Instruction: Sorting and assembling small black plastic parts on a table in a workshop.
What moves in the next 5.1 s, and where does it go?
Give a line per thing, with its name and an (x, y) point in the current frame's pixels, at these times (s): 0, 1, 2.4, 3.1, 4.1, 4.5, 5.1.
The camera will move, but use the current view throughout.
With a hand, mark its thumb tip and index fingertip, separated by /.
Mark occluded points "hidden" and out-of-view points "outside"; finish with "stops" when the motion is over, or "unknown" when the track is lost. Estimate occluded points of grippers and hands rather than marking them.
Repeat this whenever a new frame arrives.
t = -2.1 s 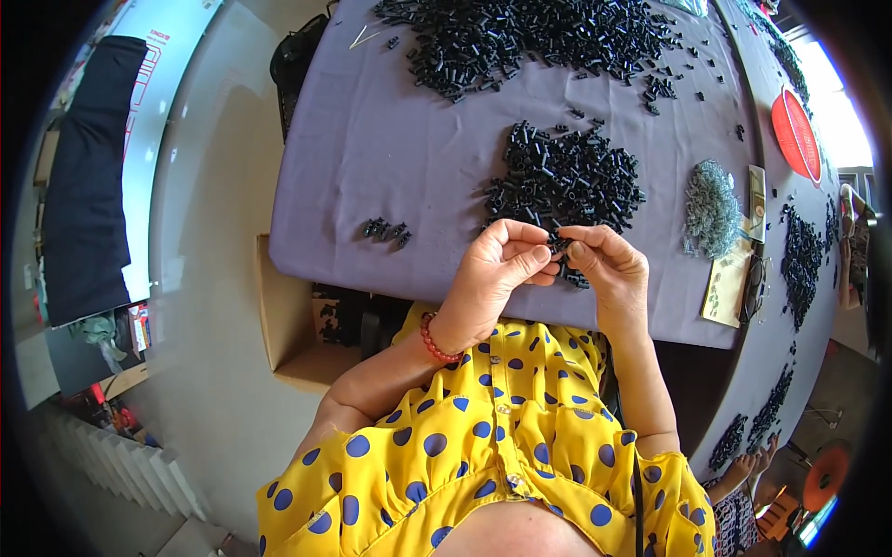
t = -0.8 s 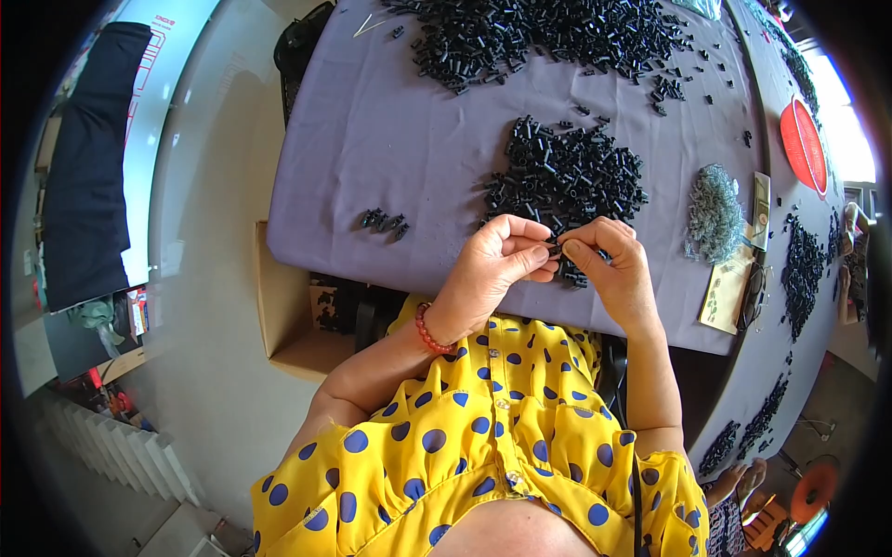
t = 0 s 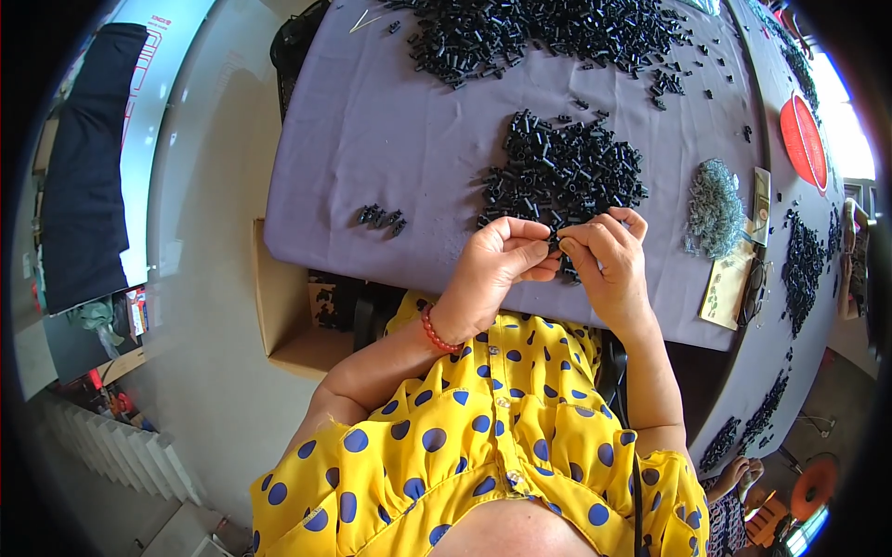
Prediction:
left hand: (542, 240)/(546, 232) (545, 234)/(557, 221) (486, 217)/(480, 197) (357, 194)/(356, 184) (486, 222)/(474, 216) (486, 222)/(473, 217) (510, 245)/(504, 239)
right hand: (567, 241)/(567, 237) (553, 256)/(560, 222) (560, 249)/(553, 215) (587, 241)/(577, 224) (666, 269)/(665, 252) (621, 294)/(625, 284) (623, 283)/(626, 282)

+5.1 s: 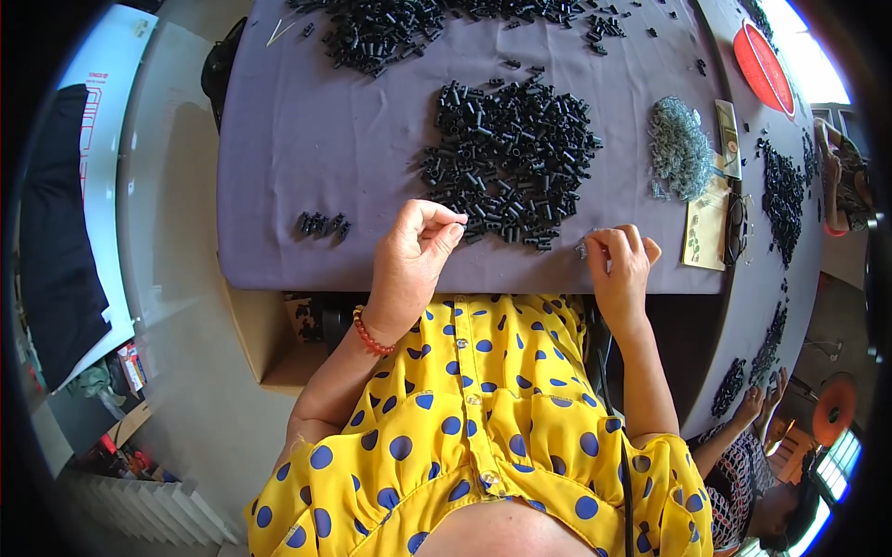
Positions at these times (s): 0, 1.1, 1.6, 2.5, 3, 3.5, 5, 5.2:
left hand: (458, 226)/(451, 221) (469, 237)/(467, 233) unknown
right hand: (591, 242)/(594, 240) (599, 238)/(601, 230) (591, 248)/(593, 241) (593, 245)/(594, 235) (583, 246)/(582, 234) (588, 240)/(591, 234) (517, 247)/(515, 214) (522, 245)/(520, 208)

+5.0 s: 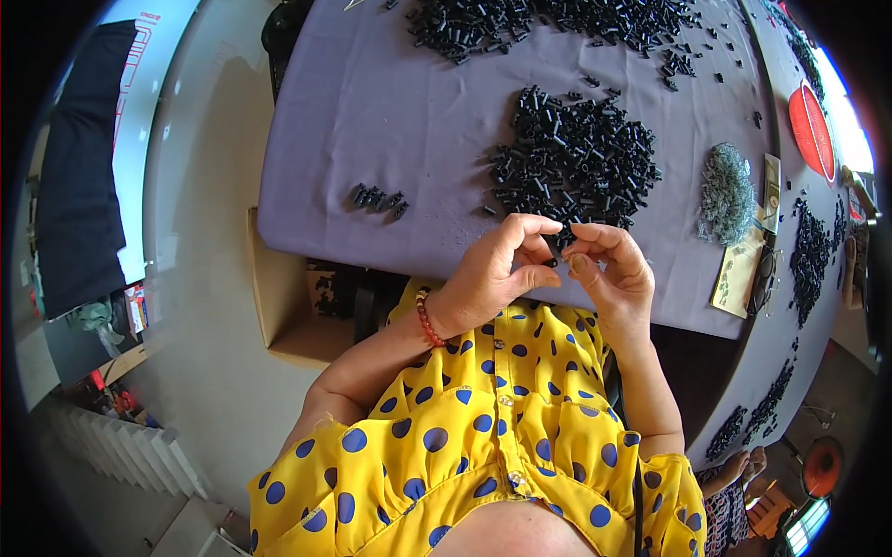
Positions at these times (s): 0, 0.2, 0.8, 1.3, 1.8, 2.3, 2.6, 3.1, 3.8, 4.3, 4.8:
small black plastic part: hidden hidden hidden hidden hidden (578, 227) (566, 244) (566, 252) (562, 256) stops
left hand: (555, 274)/(557, 226) (553, 263)/(557, 229) (553, 272)/(555, 223) (550, 270)/(553, 241) (544, 271)/(545, 265) (541, 262)/(546, 251) (543, 259)/(549, 240) (546, 259)/(549, 234) (548, 269)/(551, 247) (542, 270)/(544, 253) (543, 263)/(548, 253)
right hand: (572, 260)/(575, 228) (576, 259)/(582, 223) (569, 258)/(566, 232) (569, 273)/(555, 254) (578, 213)/(577, 200) (588, 226)/(586, 219) (577, 247)/(570, 231) (566, 257)/(569, 222) (565, 264)/(566, 228) (569, 270)/(560, 242) (566, 268)/(562, 231)

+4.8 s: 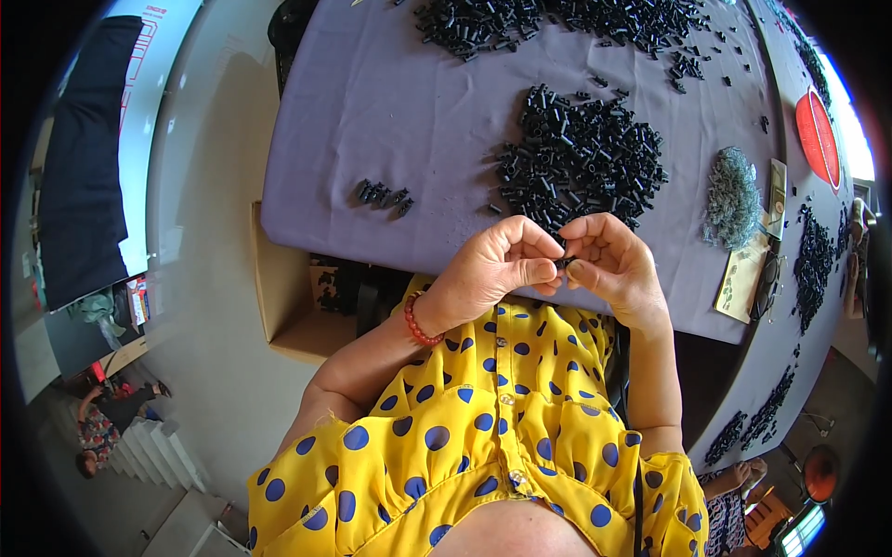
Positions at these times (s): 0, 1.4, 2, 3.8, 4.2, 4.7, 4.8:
small black plastic part: (560, 263) (562, 241) (566, 244) hidden hidden hidden hidden
small black plastic part: (569, 260) (564, 241) (569, 244) hidden hidden hidden hidden
left hand: (547, 262)/(552, 253) (549, 241)/(556, 226) (552, 240)/(560, 231) (425, 189)/(421, 169) (497, 205)/(504, 184) (519, 217)/(539, 193) (519, 218)/(538, 195)
right hand: (570, 268)/(567, 231) (553, 261)/(570, 231) (557, 259)/(568, 229) (597, 238)/(590, 220) (638, 248)/(636, 232) (637, 258)/(640, 242) (639, 261)/(641, 244)

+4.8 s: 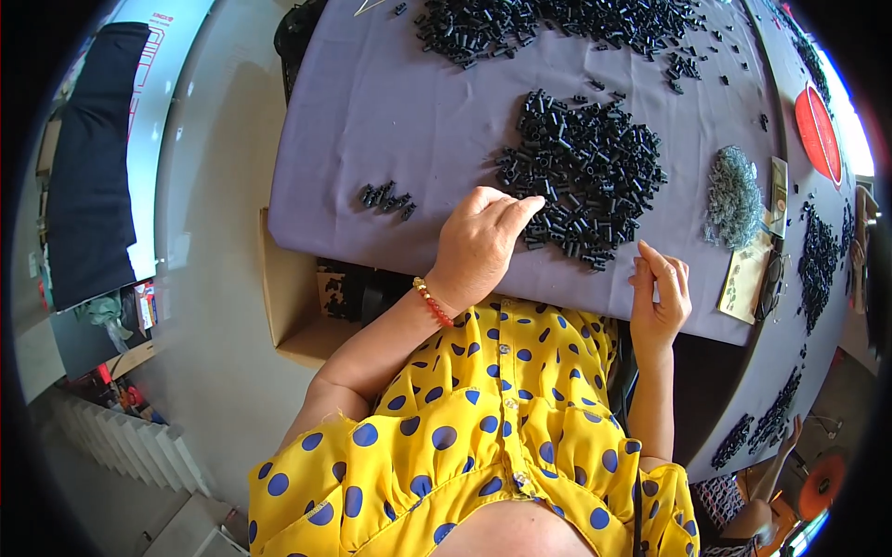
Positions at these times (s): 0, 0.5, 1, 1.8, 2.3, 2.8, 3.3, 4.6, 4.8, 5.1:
left hand: (520, 222)/(538, 198) (514, 219)/(530, 198) (511, 219)/(526, 196) (507, 234)/(518, 199) (514, 245)/(523, 206) (534, 257)/(548, 227) (531, 271)/(547, 246) (539, 266)/(541, 260) (540, 266)/(542, 264) (540, 267)/(543, 268)
right hand: (640, 263)/(642, 245) (665, 282)/(671, 270) (651, 275)/(655, 268) (650, 274)/(658, 276) (650, 272)/(658, 273) (655, 273)/(656, 258) (576, 267)/(577, 260) (562, 271)/(563, 266) (561, 276)/(559, 270) (560, 283)/(555, 270)

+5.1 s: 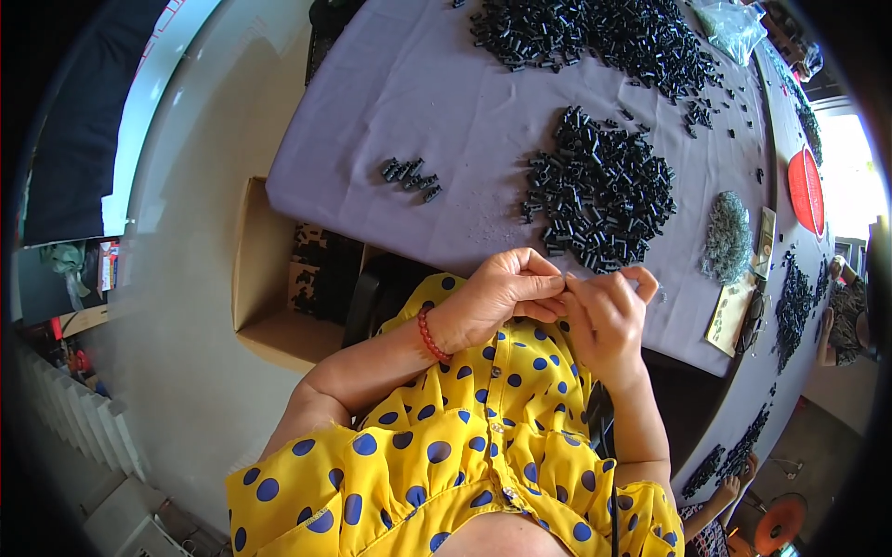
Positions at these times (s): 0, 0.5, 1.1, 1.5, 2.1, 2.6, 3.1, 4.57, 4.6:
small black plastic part: (563, 280) (567, 286) (573, 295) (561, 268) (562, 267) (562, 266) (577, 250) stops
small black plastic part: hidden hidden hidden (592, 261) (581, 270) (569, 261) (584, 245) stops
left hand: (557, 273)/(557, 277) (570, 324)/(563, 320) (563, 290)/(568, 289) (547, 261)/(555, 260) unknown
right hand: (576, 291)/(576, 277) (540, 238)/(528, 204) (598, 218)/(599, 206) (602, 260)/(596, 246) (590, 267)/(581, 257) (577, 259)/(572, 251) (588, 247)/(584, 238) stops

